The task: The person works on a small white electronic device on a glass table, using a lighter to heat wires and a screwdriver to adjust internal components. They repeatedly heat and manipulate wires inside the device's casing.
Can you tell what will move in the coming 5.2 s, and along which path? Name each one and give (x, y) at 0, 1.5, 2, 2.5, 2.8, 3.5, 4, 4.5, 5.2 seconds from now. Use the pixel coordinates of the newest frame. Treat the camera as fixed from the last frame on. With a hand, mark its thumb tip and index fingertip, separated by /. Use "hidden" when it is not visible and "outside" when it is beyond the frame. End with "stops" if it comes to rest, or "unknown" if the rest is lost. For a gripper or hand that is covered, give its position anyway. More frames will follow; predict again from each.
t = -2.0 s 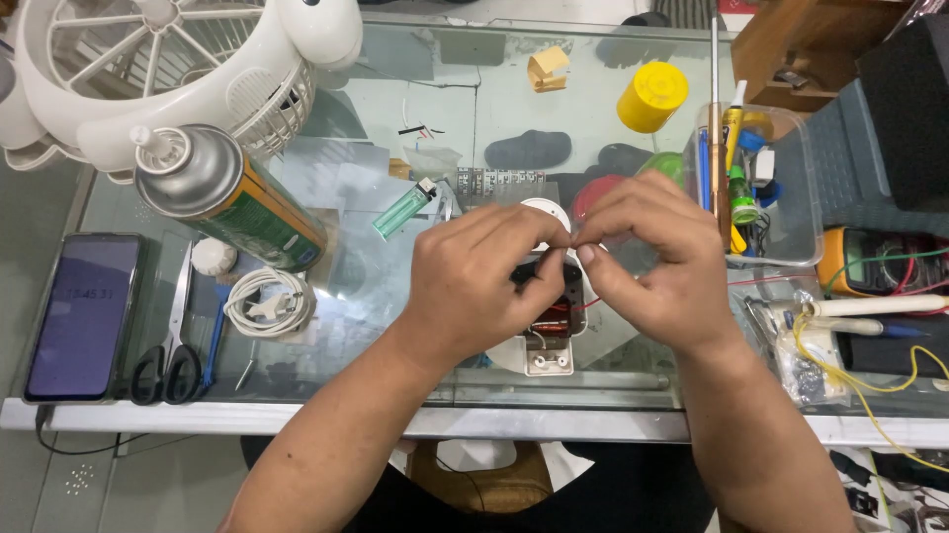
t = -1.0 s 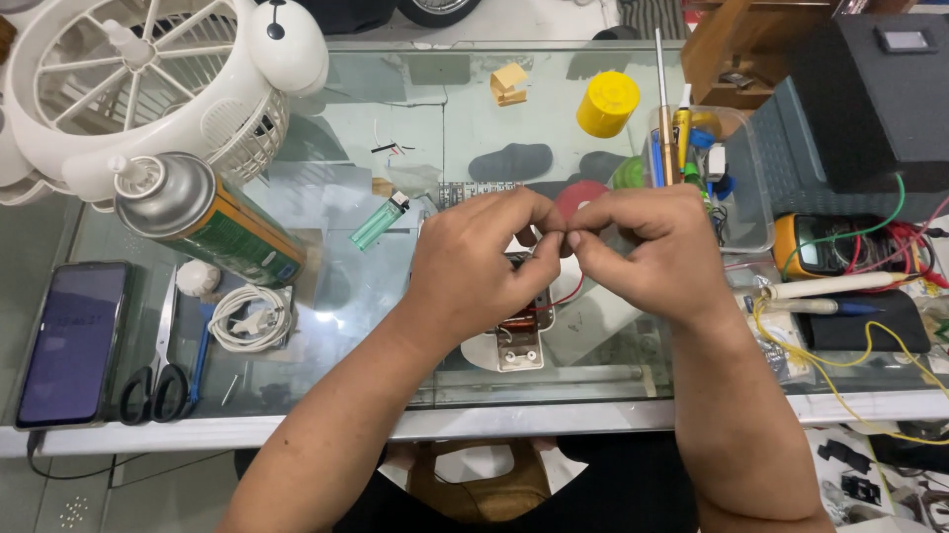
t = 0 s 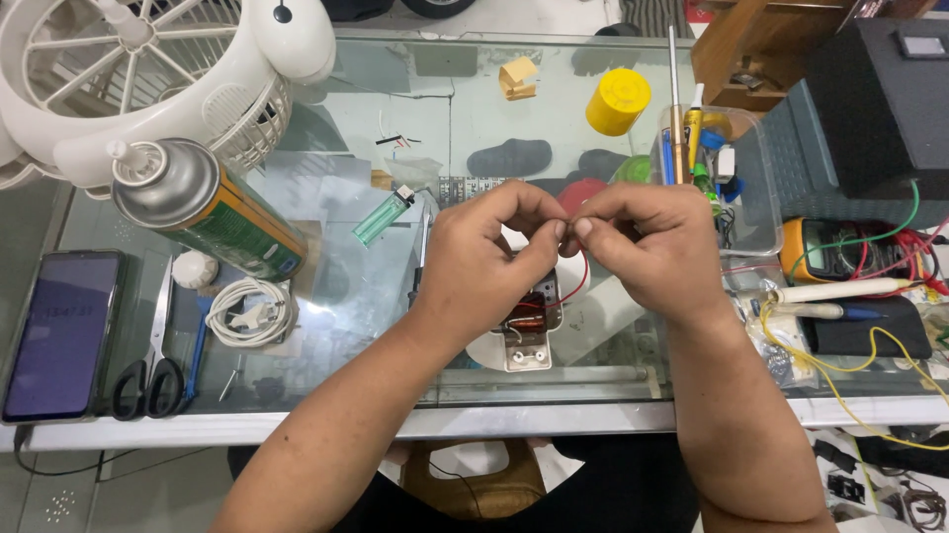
thin red wire: (584, 275) (581, 258) (560, 265) stops
left hand: (556, 224)/(563, 221) (550, 231)/(551, 236) (523, 205)/(530, 206) (533, 219)/(538, 211) (525, 214)/(533, 217) (509, 191)/(521, 185) (534, 208)/(536, 198) (530, 210)/(537, 210) (502, 202)/(520, 187)
right hand: (570, 222)/(567, 230) (597, 192)/(589, 197) (550, 210)/(552, 219) (547, 220)/(546, 220) (542, 226)/(535, 229) (547, 215)/(532, 233) (551, 218)/(533, 230) (548, 218)/(529, 226) (557, 209)/(545, 234)

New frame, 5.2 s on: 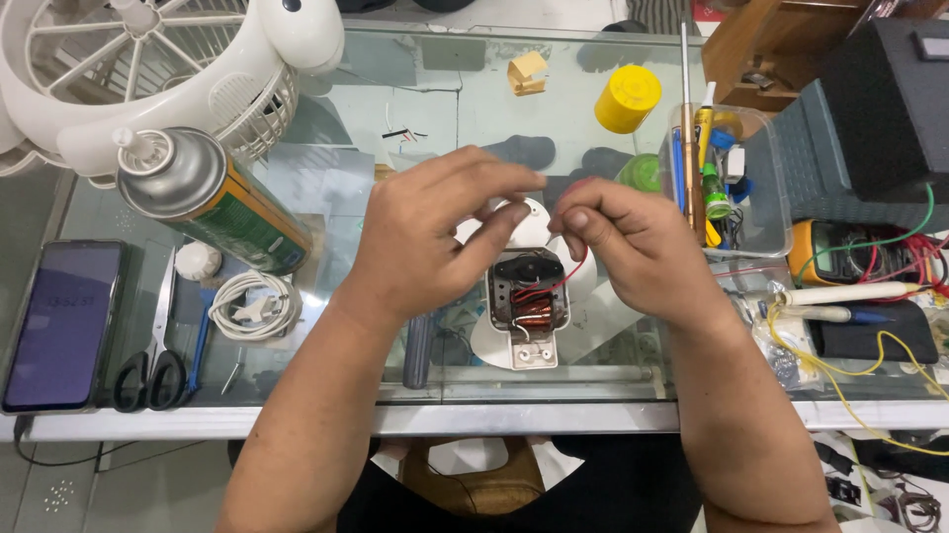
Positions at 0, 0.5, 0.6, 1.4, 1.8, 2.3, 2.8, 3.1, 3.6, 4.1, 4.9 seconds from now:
thin red wire: (575, 268) (576, 286) (574, 289) (574, 280) (571, 259) (572, 259) (581, 271) (584, 286) (570, 292) (577, 298) (570, 303)
left hand: (517, 200)/(536, 185) (540, 239)/(564, 226) (538, 236)/(560, 232) (512, 187)/(495, 213) (569, 213)/(556, 199) (543, 198)/(538, 203) (526, 192)/(554, 198) (557, 222)/(547, 218) (531, 233)/(527, 247) (536, 251)/(544, 259) (498, 273)/(524, 251)
right hand: (570, 208)/(557, 233) (559, 239)/(550, 257) (558, 245)/(547, 264) (557, 238)/(541, 248) (569, 204)/(560, 217) (557, 203)/(546, 203) (570, 208)/(550, 224) (557, 231)/(556, 254) (551, 234)/(539, 232) (557, 248)/(542, 255) (553, 253)/(548, 262)

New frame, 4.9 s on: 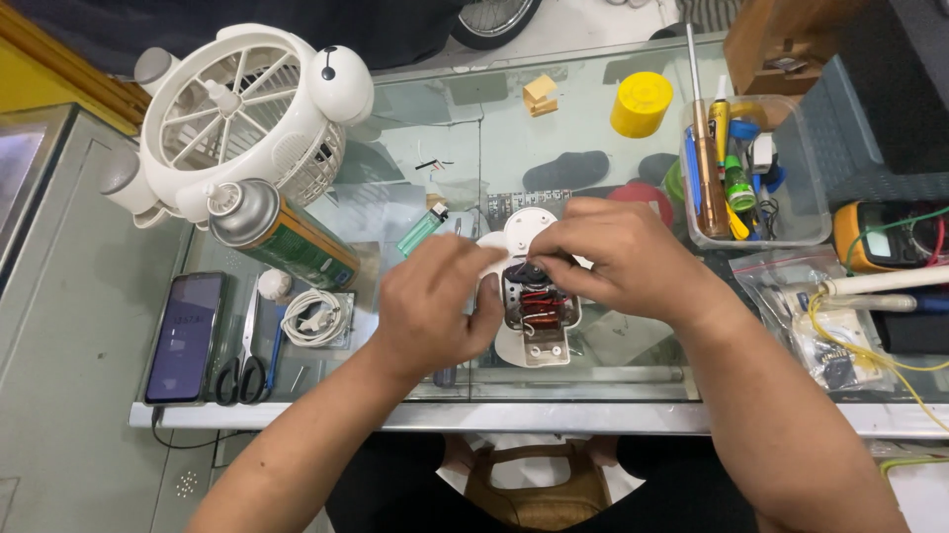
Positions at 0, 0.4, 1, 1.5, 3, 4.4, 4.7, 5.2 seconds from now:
left hand: (485, 271)/(505, 249) (510, 258)/(519, 263) (507, 247)/(506, 226) (523, 240)/(525, 237) (512, 240)/(512, 253) (516, 237)/(521, 248) (491, 239)/(521, 226) (510, 236)/(511, 241)
right hand: (538, 250)/(534, 259) (540, 255)/(536, 264) (544, 240)/(540, 246) (550, 233)/(544, 243) (535, 239)/(532, 240) (541, 231)/(542, 239) (544, 233)/(538, 241) (540, 235)/(534, 243)

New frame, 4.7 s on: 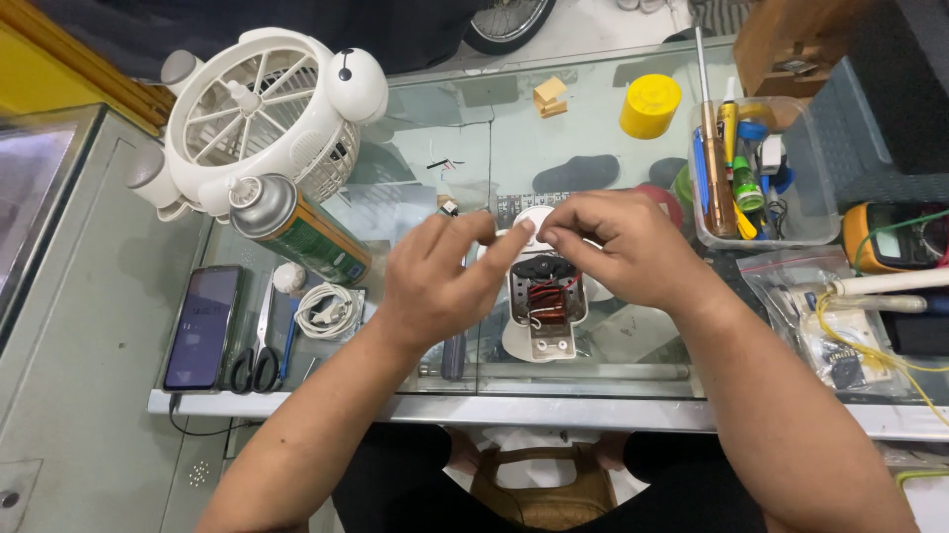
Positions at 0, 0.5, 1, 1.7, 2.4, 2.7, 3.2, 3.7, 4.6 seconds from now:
left hand: (497, 236)/(527, 224) (516, 234)/(517, 238) (511, 232)/(518, 219) (522, 232)/(520, 231) (509, 225)/(525, 222) (518, 233)/(518, 233) (500, 223)/(506, 205) (490, 217)/(498, 220) (510, 229)/(517, 242)
right hand: (550, 231)/(543, 239) (546, 233)/(540, 241) (546, 227)/(540, 236) (546, 230)/(537, 234) (545, 229)/(537, 239) (540, 226)/(536, 235) (545, 220)/(539, 226) (550, 222)/(540, 237) (528, 228)/(523, 226)

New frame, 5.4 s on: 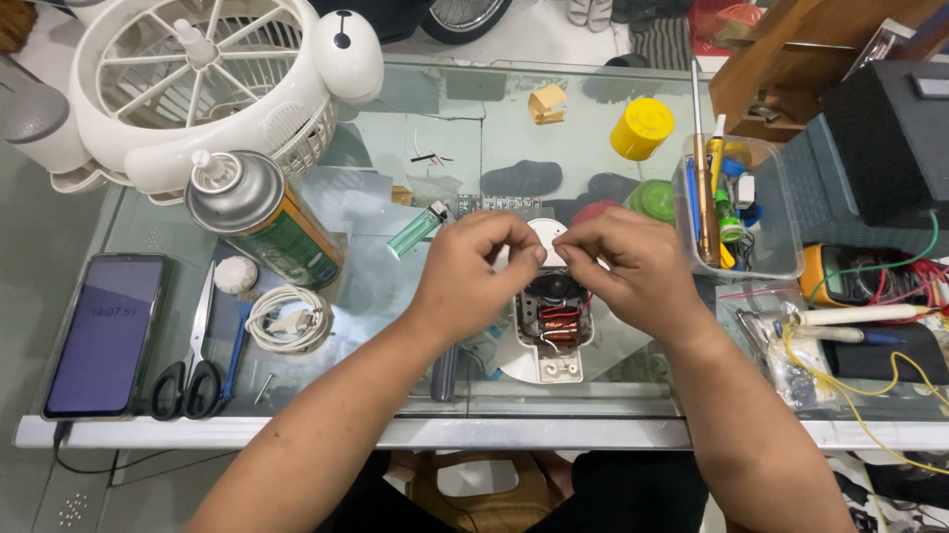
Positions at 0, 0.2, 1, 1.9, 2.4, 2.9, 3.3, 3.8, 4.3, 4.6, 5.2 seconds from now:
thin red wire: (575, 305) (574, 304) (575, 308) (590, 301) (579, 305) (596, 300) (576, 306) (596, 296) (576, 307) stops
left hand: (540, 250)/(535, 255) (538, 253)/(543, 258) (530, 251)/(529, 261) (544, 243)/(550, 241) (542, 245)/(540, 250) (548, 243)/(549, 244) (531, 252)/(530, 266) (534, 246)/(556, 234) (547, 245)/(545, 246) (533, 253)/(534, 269) (544, 248)/(546, 245)

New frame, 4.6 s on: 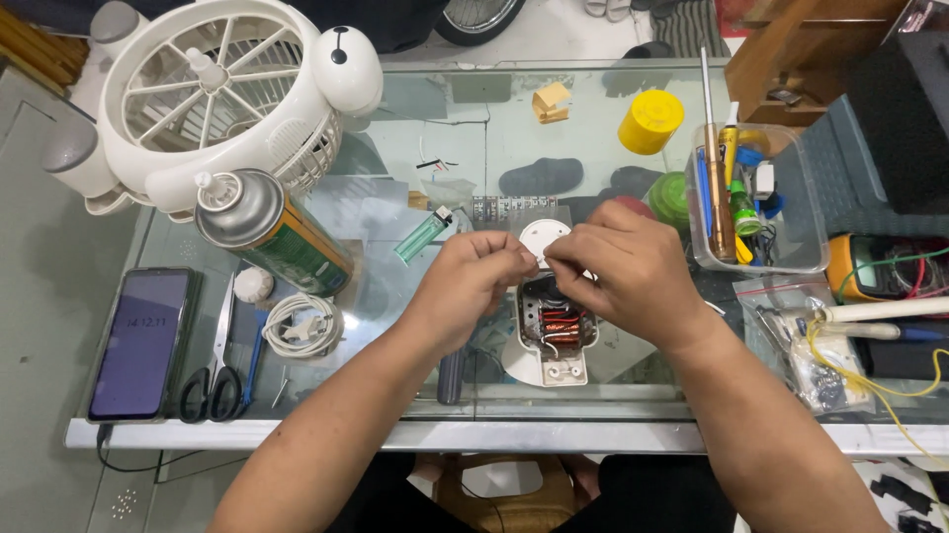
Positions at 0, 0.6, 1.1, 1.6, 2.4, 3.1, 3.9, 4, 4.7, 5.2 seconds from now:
thin red wire: (571, 311) (572, 309) (572, 308) (571, 312) (570, 312) (583, 305) (572, 332) (570, 335) hidden hidden
left hand: (531, 256)/(533, 272) (537, 251)/(537, 249) (525, 237)/(529, 279) (546, 245)/(549, 242) (540, 252)/(548, 242) (514, 224)/(502, 279) (536, 303)/(543, 303) (532, 302)/(544, 302) (533, 317)/(531, 285) (512, 306)/(505, 304)
right hand: (550, 248)/(547, 256) (561, 245)/(558, 248) (557, 241)/(551, 249) (561, 251)/(559, 252) (559, 245)/(553, 246) (564, 250)/(553, 237) (550, 316)/(554, 304) (556, 313)/(560, 304) (538, 313)/(539, 315) (549, 330)/(552, 326)

